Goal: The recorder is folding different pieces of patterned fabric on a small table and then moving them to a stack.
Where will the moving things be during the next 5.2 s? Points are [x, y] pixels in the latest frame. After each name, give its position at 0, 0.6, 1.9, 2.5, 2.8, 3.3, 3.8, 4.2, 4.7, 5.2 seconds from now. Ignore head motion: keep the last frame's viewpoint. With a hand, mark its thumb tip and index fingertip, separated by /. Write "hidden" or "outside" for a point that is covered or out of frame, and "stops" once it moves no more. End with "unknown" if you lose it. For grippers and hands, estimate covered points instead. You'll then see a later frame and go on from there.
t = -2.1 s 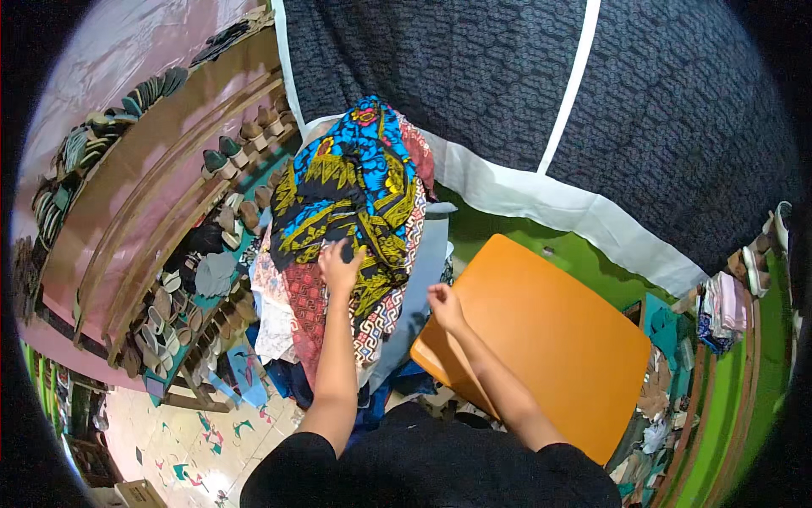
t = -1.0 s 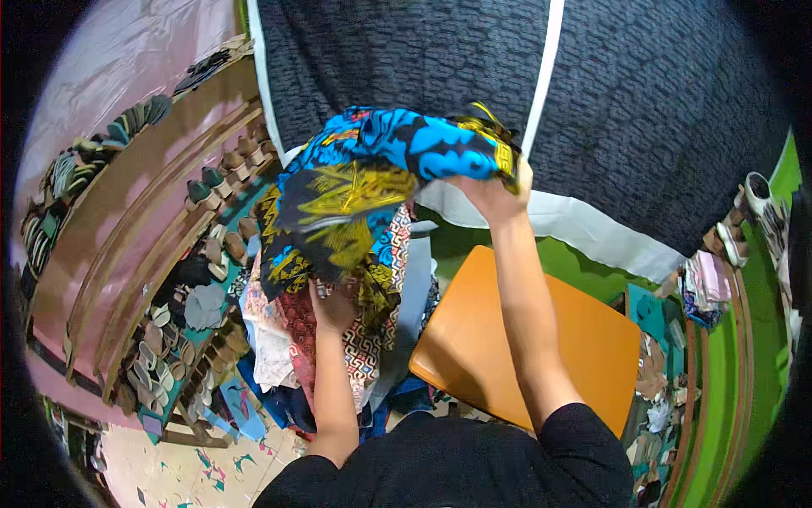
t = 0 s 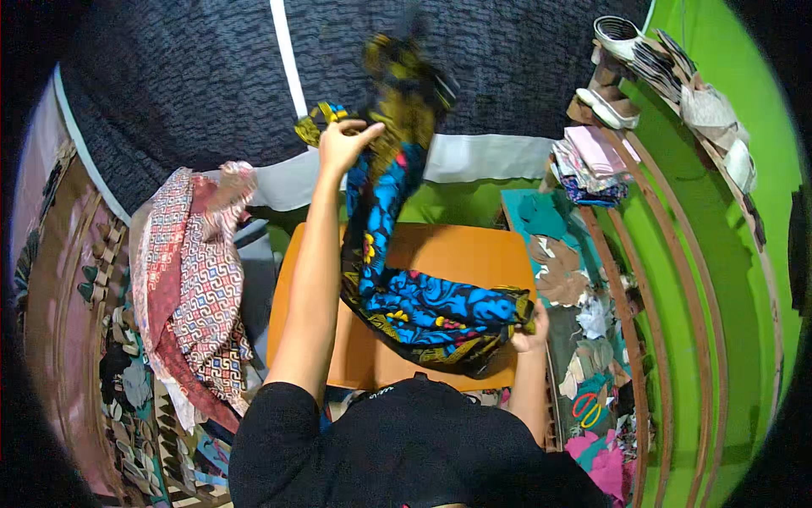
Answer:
blue and yellow floral batik cloth: [393, 286] [423, 272] [414, 296] [419, 207] [414, 209] [409, 238] [398, 270] [400, 279] [380, 292] [387, 297]
left hand: [379, 132]/[364, 128] [359, 180]/[343, 149] [380, 320]/[359, 311] [246, 179]/[243, 163] [374, 203]/[351, 182] [379, 288]/[372, 285] [387, 314]/[383, 324] [375, 329]/[361, 329] [340, 315]/[338, 298] [383, 404]/[389, 383]
right hand: [542, 300]/[524, 292] [545, 319]/[546, 316] [481, 263]/[470, 247] [592, 174]/[588, 173] [521, 174]/[517, 175] [494, 224]/[509, 212] [422, 308]/[427, 305] [452, 295]/[445, 294] [422, 350]/[426, 338] [416, 343]/[422, 341]

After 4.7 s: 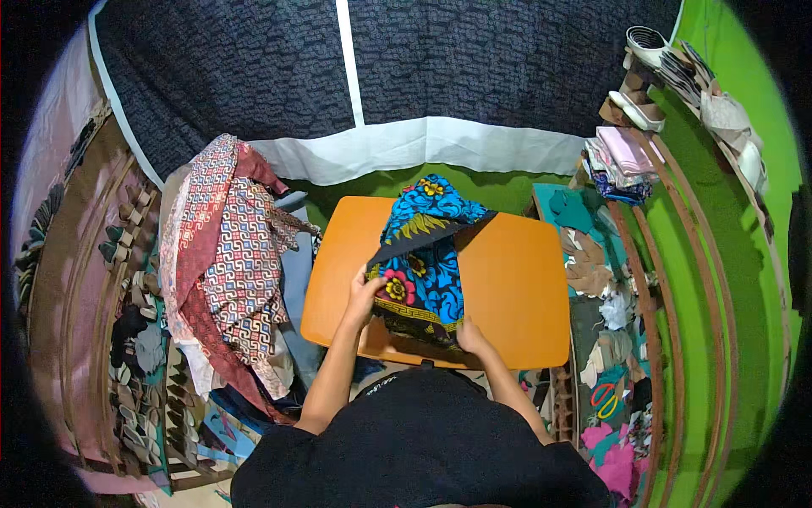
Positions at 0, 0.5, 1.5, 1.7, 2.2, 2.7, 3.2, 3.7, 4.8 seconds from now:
blue and yellow floral batik cloth: [424, 260] [436, 262] [461, 275] [475, 273] [474, 217] [439, 264] [404, 285] [422, 256] [486, 231]
left hand: [385, 278]/[384, 262] [418, 371]/[426, 349] [427, 258]/[409, 238] [408, 226]/[407, 218] [308, 193]/[318, 188] [391, 326]/[372, 312] [402, 343]/[388, 322] [415, 272]/[414, 269] [356, 268]/[364, 271]
right hand: [456, 324]/[459, 314] [454, 314]/[458, 313] [490, 330]/[482, 327] [532, 314]/[524, 310] [607, 262]/[596, 257] [502, 297]/[513, 280] [366, 435]/[351, 407] [430, 412]/[424, 389] [544, 307]/[542, 287]

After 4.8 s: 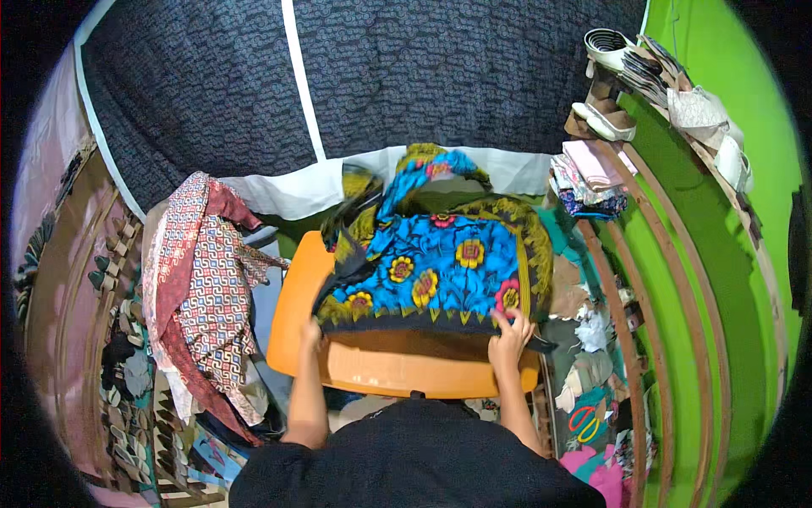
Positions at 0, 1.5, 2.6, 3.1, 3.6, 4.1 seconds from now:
blue and yellow floral batik cloth: [434, 260] [397, 306] [359, 314] [376, 324] [382, 316] [368, 326]
left hand: [313, 306]/[322, 308] [338, 368]/[326, 357] [220, 383]/[224, 374] [283, 390]/[239, 386] [289, 368]/[277, 357] [245, 372]/[221, 369]
right hand: [499, 335]/[494, 314] [335, 355]/[348, 334] [484, 196]/[481, 192] [476, 276]/[480, 258] [518, 234]/[523, 230] [533, 305]/[549, 292]

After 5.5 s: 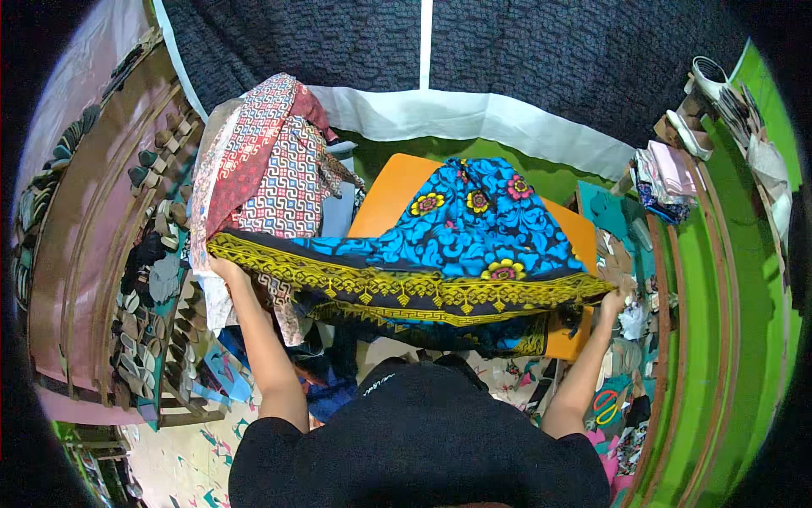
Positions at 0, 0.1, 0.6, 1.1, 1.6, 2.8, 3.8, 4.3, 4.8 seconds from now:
blue and yellow floral batik cloth: [444, 260] [439, 267] [454, 259] [457, 261] [466, 329] [398, 458] [409, 450] [413, 453] [413, 447]
left hand: [217, 242]/[217, 233] [219, 242]/[219, 232] [358, 274]/[353, 263] [348, 318]/[347, 308] [377, 382]/[375, 377] [156, 325]/[147, 315] [276, 350]/[270, 342] [415, 417]/[413, 395] [373, 417]/[366, 390]
right hand: [613, 286]/[617, 280] [587, 285]/[596, 277] [399, 314]/[404, 292] [492, 322]/[504, 291] [473, 410]/[476, 404] [640, 420]/[643, 411] [580, 460]/[585, 455] [470, 440]/[483, 425] [507, 432]/[511, 423]

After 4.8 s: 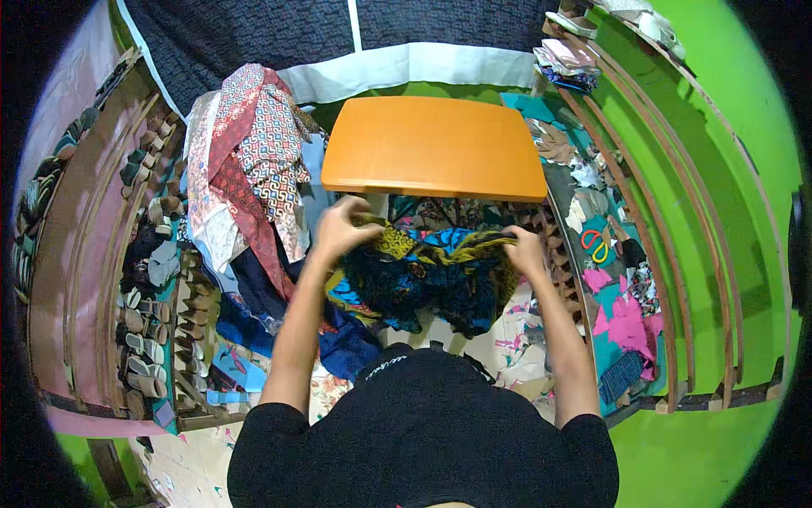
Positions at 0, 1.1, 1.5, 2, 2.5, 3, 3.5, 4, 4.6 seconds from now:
blue and yellow floral batik cloth: [425, 273] [407, 276] [396, 257] [391, 243] [379, 240] [362, 248] [430, 245] [408, 290] [446, 270]
left hand: [379, 232]/[368, 209] [400, 227]/[403, 217] [360, 193]/[362, 183] [315, 179]/[317, 169] [265, 174]/[265, 162] [243, 186]/[242, 177] [293, 213]/[279, 199] [415, 265]/[406, 256] [367, 287]/[363, 280]
right hand: [505, 243]/[505, 233] [432, 277]/[431, 264] [460, 287]/[465, 280] [482, 270]/[489, 265] [509, 265]/[511, 265] [523, 288]/[524, 274] [610, 234]/[608, 241] [435, 272]/[433, 245] [533, 206]/[537, 199]

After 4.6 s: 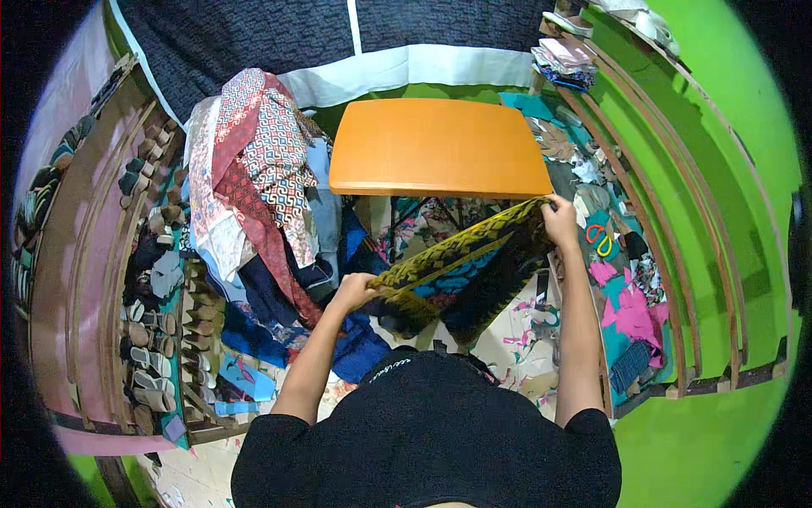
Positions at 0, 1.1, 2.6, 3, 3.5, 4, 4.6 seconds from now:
blue and yellow floral batik cloth: [463, 269] [457, 288] [435, 279] [449, 285] [500, 304] [491, 331] [492, 333]
left hand: [383, 289]/[378, 282] [391, 289]/[398, 292] [423, 274]/[426, 280] [447, 306]/[448, 289] [402, 347]/[409, 333] [343, 370]/[336, 375] [366, 349]/[361, 348]
right hand: [546, 204]/[548, 197] [541, 255]/[549, 250] [448, 283]/[442, 271] [471, 270]/[470, 266] [643, 255]/[638, 247] [688, 346]/[679, 341] [692, 306]/[682, 304]

